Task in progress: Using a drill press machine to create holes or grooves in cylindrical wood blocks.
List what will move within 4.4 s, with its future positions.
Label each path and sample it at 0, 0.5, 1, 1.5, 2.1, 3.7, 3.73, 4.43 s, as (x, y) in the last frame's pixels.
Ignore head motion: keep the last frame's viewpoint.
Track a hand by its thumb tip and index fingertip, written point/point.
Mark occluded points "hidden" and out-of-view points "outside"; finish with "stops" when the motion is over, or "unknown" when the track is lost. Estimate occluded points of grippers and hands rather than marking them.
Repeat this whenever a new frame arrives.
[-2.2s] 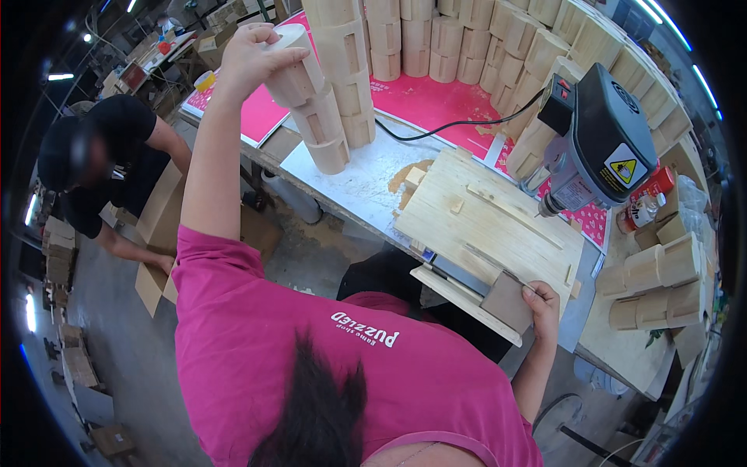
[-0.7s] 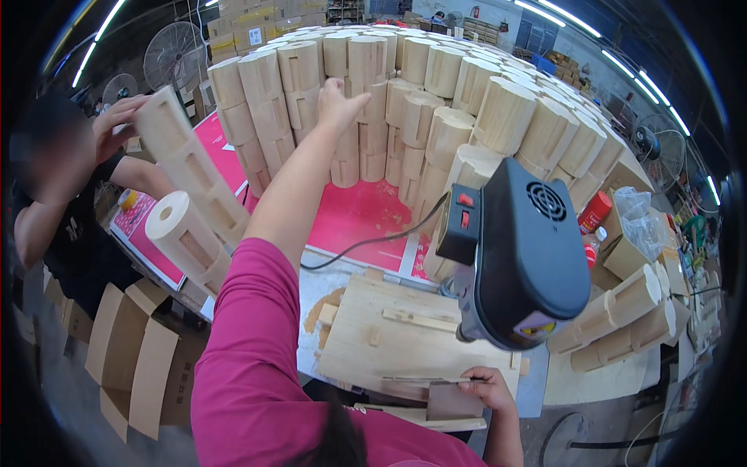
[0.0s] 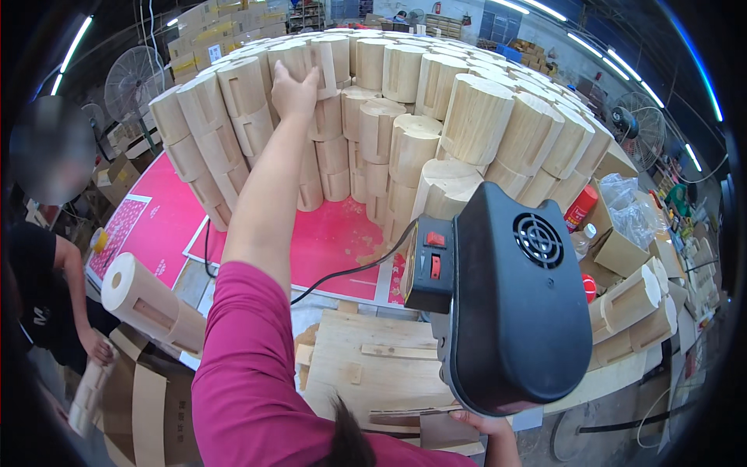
slotted wooden cylinder block: (292, 63) (318, 359) (327, 429) (350, 408) (354, 404) (418, 363) stops
wooden drilling jig with guide strip: (434, 430) (424, 443) (439, 439) (446, 408) (446, 406) (465, 370) stops
left hand: (316, 70)/(282, 64) (295, 323)/(302, 295) (337, 417)/(350, 397) (359, 398)/(370, 376) (363, 391)/(375, 372) (388, 387)/(388, 358) (389, 386)/(388, 359) (387, 387)/(386, 365)
right hand: (454, 414)/(458, 402) (454, 432)/(454, 421) (485, 437)/(486, 426) (475, 406)/(477, 393) (477, 407)/(479, 395) (478, 367)/(488, 350) (478, 367)/(488, 349) (576, 253)/(561, 250)

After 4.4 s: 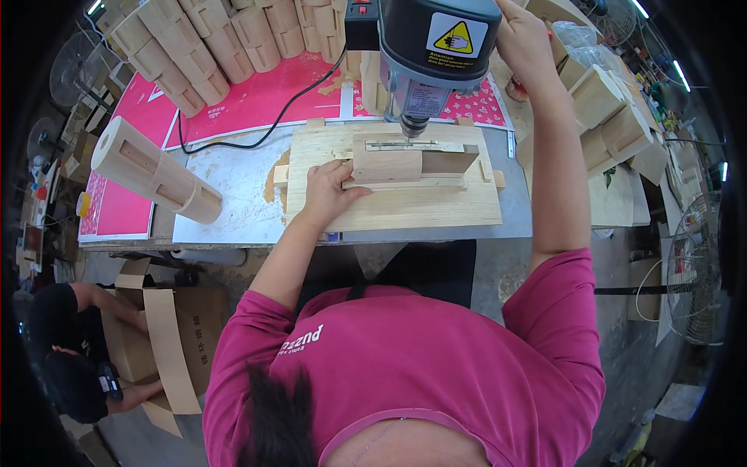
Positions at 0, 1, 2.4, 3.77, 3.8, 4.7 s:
slotted wooden cylinder block: (388, 159) (389, 161) (401, 160) (307, 218) (310, 218) (385, 205)
wooden drilling jig with guide strip: (441, 165) (442, 163) (444, 165) (439, 239) (438, 235) (438, 210)
drill press feed lever with red knob: (502, 23) (494, 111) (494, 87) (508, 19) stops
left hand: (366, 194)/(361, 170) (368, 194)/(360, 169) (383, 192)/(376, 171) (272, 200)/(277, 217) (276, 199)/(281, 216) (369, 223)/(360, 203)
right hand: outside/(483, 10) (494, 116)/(494, 122) (489, 94)/(492, 104) (483, 228)/(481, 212) (484, 225)/(483, 208) (452, 206)/(450, 189)

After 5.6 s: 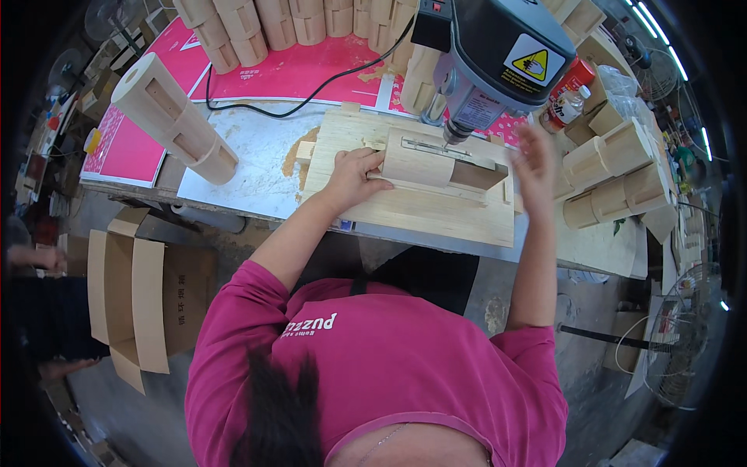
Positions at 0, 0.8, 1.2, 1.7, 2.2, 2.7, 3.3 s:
slotted wooden cylinder block: (419, 160) (434, 161) (427, 156) (443, 163) stops
wooden drilling jig with guide strip: (470, 176) (485, 181) (479, 173) (492, 180) (495, 180) (494, 181) (486, 183)
drill press feed lever with red knob: hidden (547, 144) (530, 141) (580, 57) (532, 145) (557, 128) (574, 62)
left hand: (388, 190)/(389, 160) (403, 189)/(396, 167) (400, 188)/(402, 159) (415, 192)/(412, 166) stops
right hand: (509, 149)/(522, 125) (548, 168)/(536, 159) (527, 167)/(517, 165) (564, 39)/(562, 44) (533, 166)/(520, 160) (564, 129)/(550, 137) (501, 165)/(503, 150)

